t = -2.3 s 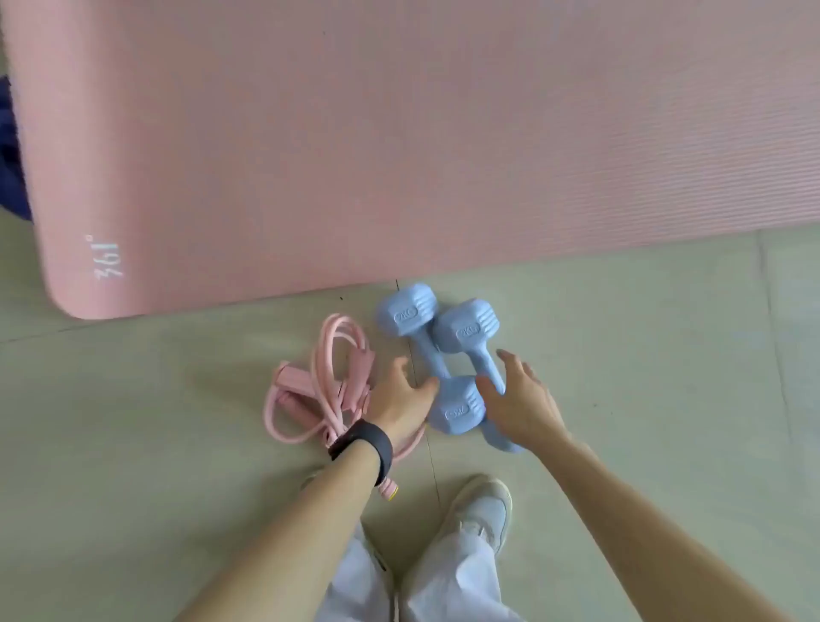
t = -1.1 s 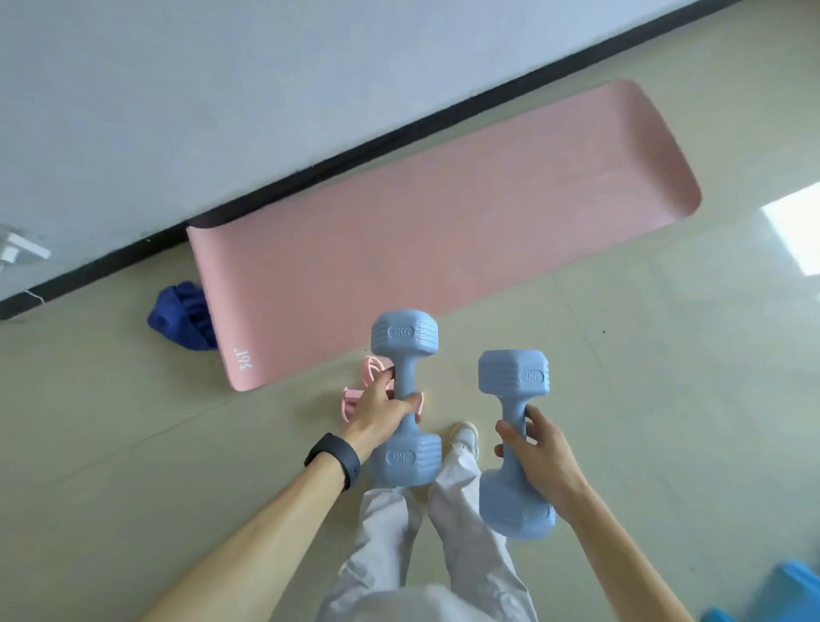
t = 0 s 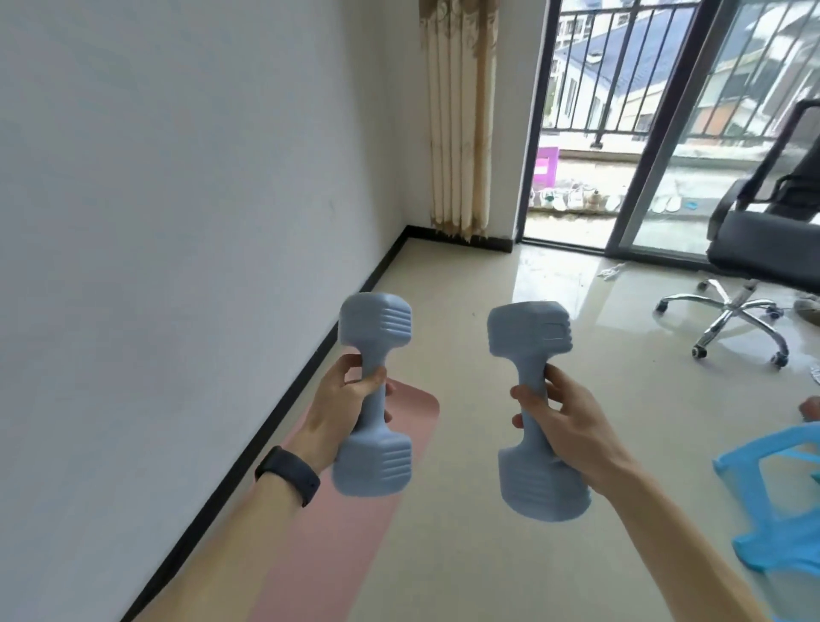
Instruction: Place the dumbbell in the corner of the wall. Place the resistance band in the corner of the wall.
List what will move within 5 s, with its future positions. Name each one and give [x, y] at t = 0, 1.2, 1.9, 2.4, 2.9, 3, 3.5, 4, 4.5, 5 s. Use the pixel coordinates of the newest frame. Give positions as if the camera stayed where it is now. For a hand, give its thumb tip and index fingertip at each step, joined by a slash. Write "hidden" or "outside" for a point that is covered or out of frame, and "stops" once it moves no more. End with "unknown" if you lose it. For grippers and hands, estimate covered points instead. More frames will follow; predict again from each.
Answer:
light blue dumbbell: [374, 391] [468, 156] [483, 180] [484, 240] [482, 270] [484, 270] stops
light blue dumbbell: [534, 407] [542, 143] [519, 166] [512, 230] [503, 264] [502, 262] [501, 255] stops
left hand: [383, 369]/[380, 369] [476, 134]/[474, 138] [487, 161]/[486, 165] [488, 225]/[487, 227] [486, 257]/[485, 258] [487, 256]/[486, 258] [488, 252]/[487, 255] [490, 250]/[486, 250] [494, 189]/[493, 190] [472, 125]/[467, 123]
right hand: [520, 388]/[519, 391] [537, 138]/[536, 141] [516, 165]/[516, 167] [508, 227]/[510, 230] [501, 261]/[502, 264] [500, 260]/[501, 261] [498, 252]/[499, 254] [498, 251]/[503, 255] [509, 177]/[507, 179] [497, 110]/[491, 110]

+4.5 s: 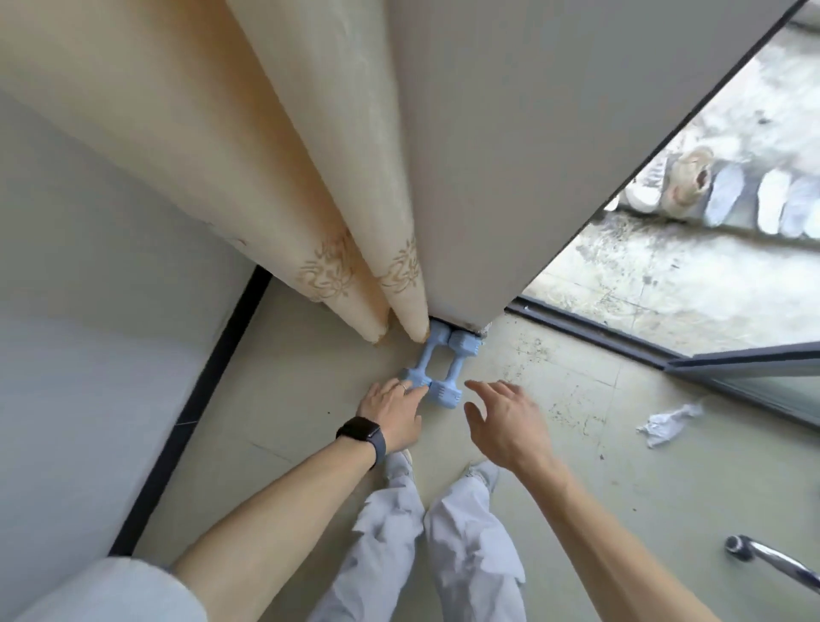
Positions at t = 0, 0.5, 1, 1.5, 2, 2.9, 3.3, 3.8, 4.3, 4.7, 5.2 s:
left hand: [418, 409]/[423, 379] [172, 560]/[163, 471] unknown
right hand: [471, 400]/[468, 378] [341, 553]/[306, 487] unknown

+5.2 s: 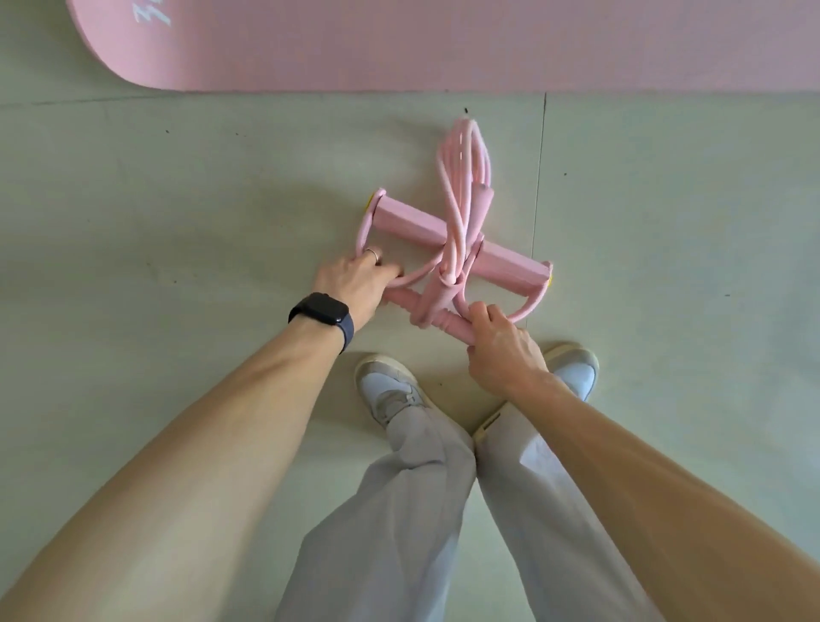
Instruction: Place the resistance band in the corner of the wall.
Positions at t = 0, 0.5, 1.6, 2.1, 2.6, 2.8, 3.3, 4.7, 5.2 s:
pink pedal resistance band: [452, 263] hidden hidden hidden hidden hidden hidden hidden outside

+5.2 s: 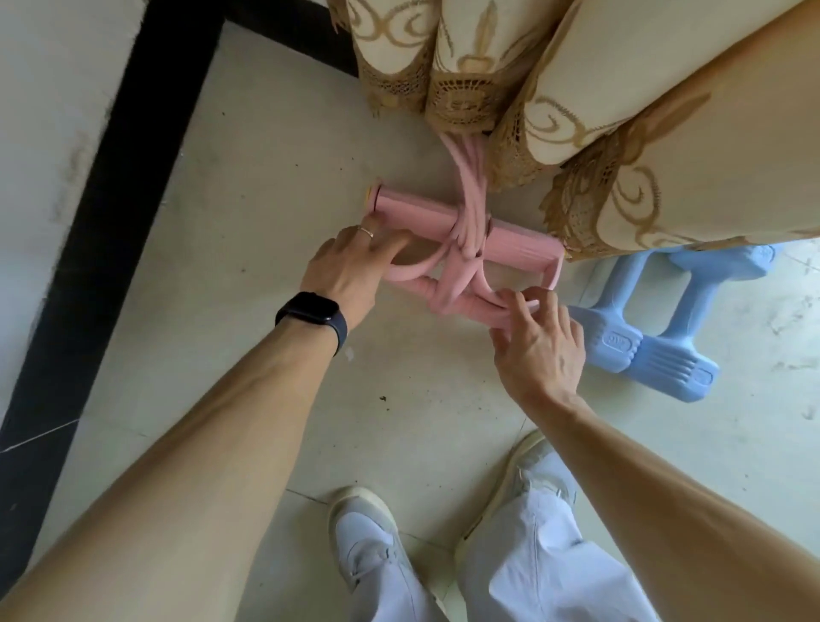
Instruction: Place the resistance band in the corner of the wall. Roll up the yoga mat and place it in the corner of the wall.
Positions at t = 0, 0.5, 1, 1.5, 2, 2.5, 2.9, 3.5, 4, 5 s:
left hand: [353, 275]/[397, 235] [380, 273]/[397, 244] [289, 363]/[305, 294] unknown
right hand: [498, 333]/[506, 295] [503, 320]/[503, 282] [481, 447]/[492, 360] unknown

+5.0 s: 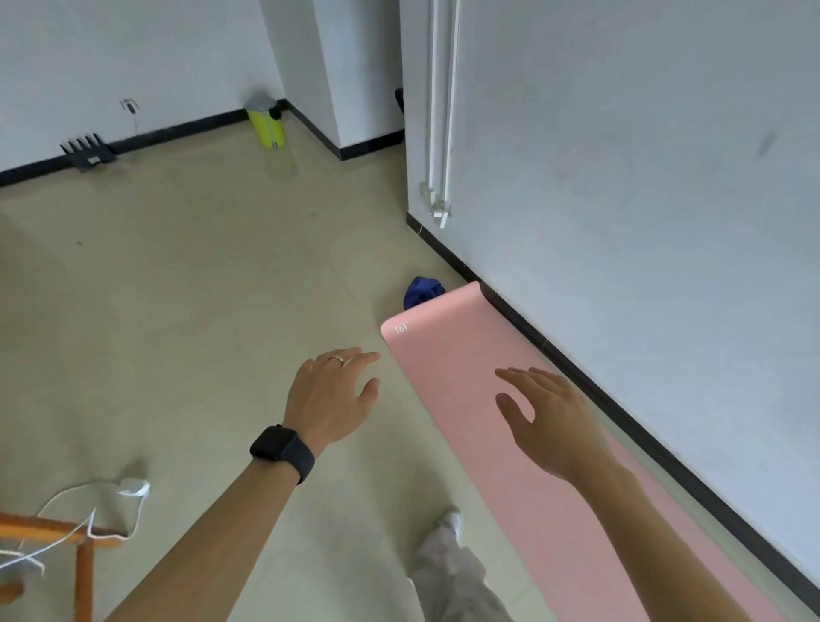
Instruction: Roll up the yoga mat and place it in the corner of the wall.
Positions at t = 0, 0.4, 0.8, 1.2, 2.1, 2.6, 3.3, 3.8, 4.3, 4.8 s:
pink yoga mat: [538, 462] [538, 462] [538, 462] [538, 462] [473, 345] [455, 342] [447, 341] [450, 346] [454, 354] [457, 358]
left hand: [371, 379]/[373, 354] [386, 307]/[389, 298] [411, 307]/[413, 302] [415, 326]/[417, 317] [432, 313]/[433, 307] [440, 328]/[440, 318] [440, 322]/[442, 312] [440, 333]/[442, 322] [447, 334]/[447, 327] [457, 346]/[456, 336]
right hand: [505, 397]/[499, 372] [465, 332]/[466, 322] [453, 325]/[459, 322] [450, 352]/[457, 348] [445, 355]/[456, 346] [446, 321]/[452, 320] [444, 317]/[447, 318] [451, 327]/[461, 334] [456, 333]/[465, 342] [462, 333]/[464, 344]

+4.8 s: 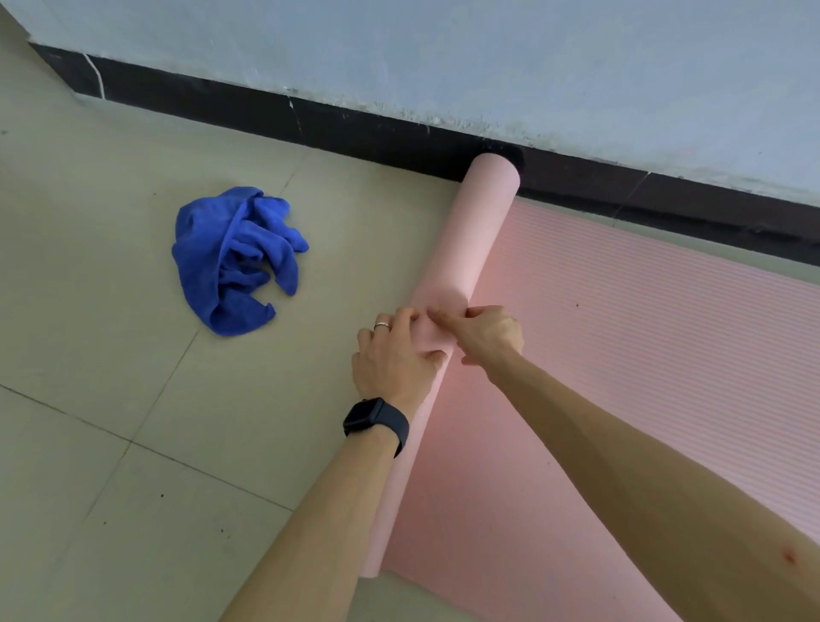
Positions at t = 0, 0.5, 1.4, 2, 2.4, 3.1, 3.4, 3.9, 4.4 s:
pink yoga mat: [468, 385] [559, 388] [721, 419] outside outside outside outside outside outside
left hand: [440, 347]/[415, 318] [470, 345]/[457, 304] [556, 379]/[558, 322] [607, 397]/[610, 352] [644, 409]/[607, 354] [792, 507]/[745, 424] [811, 496]/[762, 435] outside outside
right hand: [431, 301]/[451, 327] [501, 341]/[512, 332] [578, 356]/[581, 320] [647, 402]/[650, 354] [672, 413]/[669, 349] [804, 433]/[783, 376] outside outside outside

